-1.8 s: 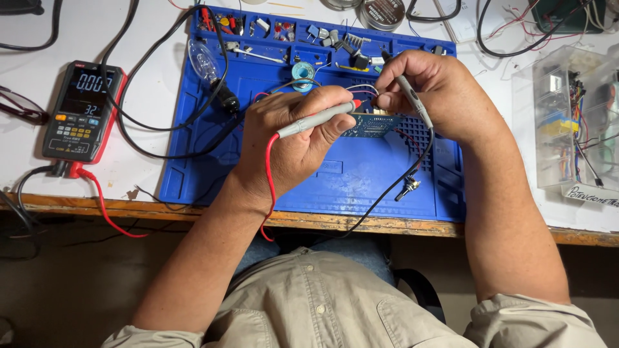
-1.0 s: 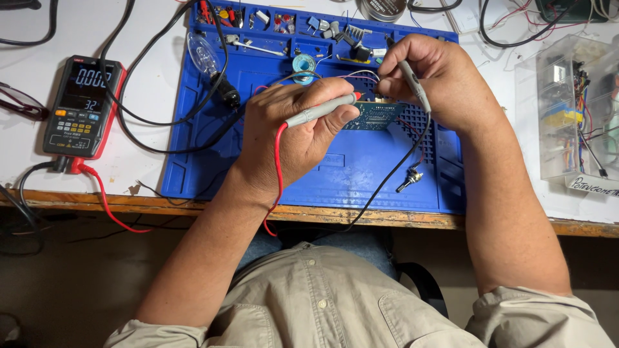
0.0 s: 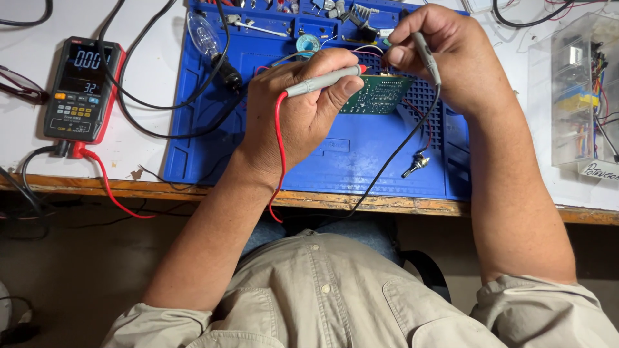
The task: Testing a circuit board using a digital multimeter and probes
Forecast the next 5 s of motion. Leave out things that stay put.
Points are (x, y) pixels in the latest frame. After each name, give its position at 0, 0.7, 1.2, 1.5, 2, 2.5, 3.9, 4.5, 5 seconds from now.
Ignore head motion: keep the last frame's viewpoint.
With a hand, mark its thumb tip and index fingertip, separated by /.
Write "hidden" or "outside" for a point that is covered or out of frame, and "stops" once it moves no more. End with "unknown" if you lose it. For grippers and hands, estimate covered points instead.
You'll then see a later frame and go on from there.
green circuit board: (373, 95) (365, 102) (365, 97) (364, 97) (363, 98) (362, 98) (360, 98) (365, 93) (370, 89)
grey probe with red lead: (324, 80) (312, 67) (316, 58) (315, 58) (311, 58) (316, 60) (313, 56) (316, 53) (323, 46)
grey probe with black lead: (425, 54) (476, 44) (484, 78) (458, 100) (451, 102) (449, 103) (447, 101) (439, 80) (443, 74)
left hand: (360, 80)/(353, 64) (348, 69)/(344, 57) (351, 68)/(346, 58) (351, 67)/(348, 60) (346, 68)/(342, 67) (351, 71)/(342, 68) (350, 69)/(341, 62) (343, 81)/(349, 71) (349, 74)/(351, 67)
right hand: (386, 54)/(395, 43) (449, 28)/outside (446, 64)/(460, 49) (415, 94)/(422, 82) (409, 96)/(416, 87) (405, 97)/(416, 88) (404, 93)/(411, 84) (412, 79)/(418, 64) (418, 73)/(424, 59)

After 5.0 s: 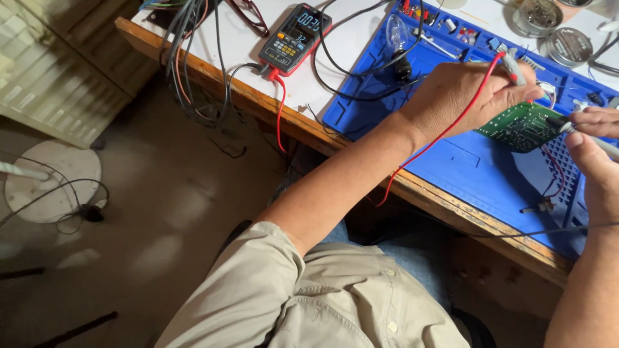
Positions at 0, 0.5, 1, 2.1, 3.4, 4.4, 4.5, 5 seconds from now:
grey probe with red lead: (514, 70) (507, 71) (508, 73) (509, 72) (514, 81) stops
grey probe with black lead: (600, 144) (615, 155) outside outside outside stops
left hand: (538, 95)/(522, 99) (544, 93)/(523, 90) (545, 93)/(523, 91) (544, 91)/(525, 94) (555, 101)/(532, 97) (549, 105)/(532, 97) (548, 105)/(532, 96) (539, 109)/(532, 95)
right hand: (572, 134)/(583, 125) (570, 133)/(581, 131) (598, 131)/(604, 134) (593, 135)/(603, 125) (560, 131)/(573, 128) (560, 132)/(571, 130) stops

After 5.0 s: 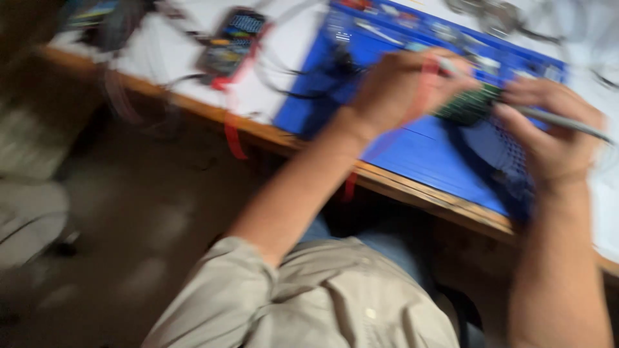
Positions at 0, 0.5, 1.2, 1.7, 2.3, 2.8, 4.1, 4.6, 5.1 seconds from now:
grey probe with red lead: (450, 68) (452, 68) (451, 64) (453, 64) (440, 63) (441, 60) (446, 60) (448, 58) (449, 55)
grey probe with black lead: (551, 118) (529, 110) (530, 108) (534, 110) (552, 123) (550, 121) (528, 108) (530, 108) (540, 108)
left hand: (474, 88)/(467, 75) (472, 88)/(460, 87) (473, 84)/(461, 81) (477, 85)/(463, 80) (474, 81)/(459, 78) (474, 76)/(458, 75) (469, 82)/(458, 81) (468, 81)/(457, 74) (471, 77)/(453, 81)

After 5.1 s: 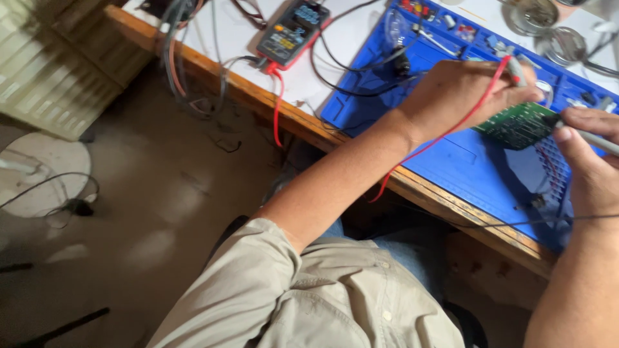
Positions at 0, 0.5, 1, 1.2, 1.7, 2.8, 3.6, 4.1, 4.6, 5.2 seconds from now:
green circuit board: (517, 127) (530, 128) (527, 130) (531, 130) (531, 130) (530, 128) (524, 129) stops
grey probe with red lead: (516, 72) (504, 79) (504, 78) (504, 78) (505, 80) stops
grey probe with black lead: (595, 140) outside (610, 148) outside (566, 177) (594, 159) (608, 170) (605, 168) stops
right hand: (558, 128)/(572, 119) (612, 131)/outside (593, 121)/(590, 91) (616, 119)/(612, 90) (543, 180)/(562, 163) (583, 141)/(601, 118) (558, 140)/(574, 143) (554, 142)/(568, 144) stops

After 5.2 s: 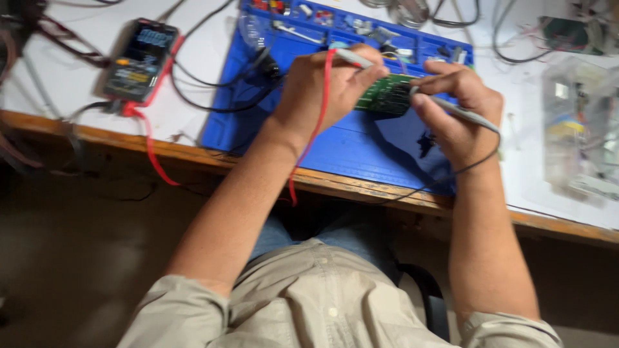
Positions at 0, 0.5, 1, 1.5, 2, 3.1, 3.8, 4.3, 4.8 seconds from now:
green circuit board: (386, 95) (389, 96) (390, 97) (390, 96) (390, 97) (392, 97) (398, 99) (403, 98) (404, 94)
grey probe with red lead: (355, 59) (362, 55) (359, 60) (364, 66) (363, 67) (370, 62) (356, 73) (356, 84) (359, 94)
grey probe with black lead: (457, 111) (449, 96) (469, 114) (458, 116) (455, 114) (454, 108) (477, 78) (461, 70) (446, 74)
left hand: (388, 69)/(378, 66) (384, 70)/(379, 69) (390, 74)/(380, 69) (393, 79)/(381, 71) (395, 80)/(382, 73) (389, 77)/(382, 71) (391, 81)/(378, 82) (391, 83)/(382, 83) (390, 91)/(384, 81)
right hand: (416, 96)/(425, 95) (423, 92)/(429, 90) (425, 96)/(434, 96) (417, 102)/(428, 100) (415, 100)/(426, 100) (419, 97)/(432, 95) (441, 71)/(441, 57) (419, 85)/(418, 70) (405, 90)/(408, 76)

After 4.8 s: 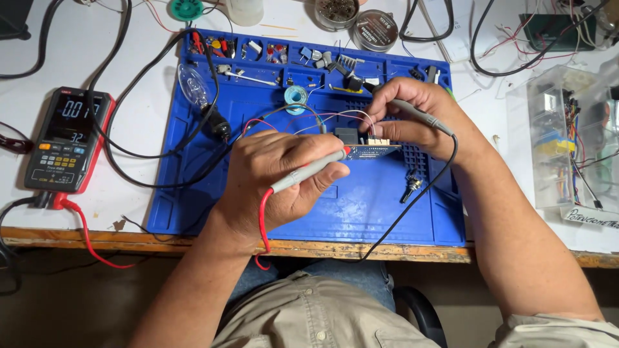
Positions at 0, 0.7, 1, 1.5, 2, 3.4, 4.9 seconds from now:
grey probe with red lead: (309, 170) (310, 166) (311, 167) (311, 166) (304, 162) stops
left hand: (344, 168)/(338, 147) (344, 164)/(333, 146) (345, 164)/(335, 146) (343, 163)/(335, 145) (341, 166)/(339, 138) stops

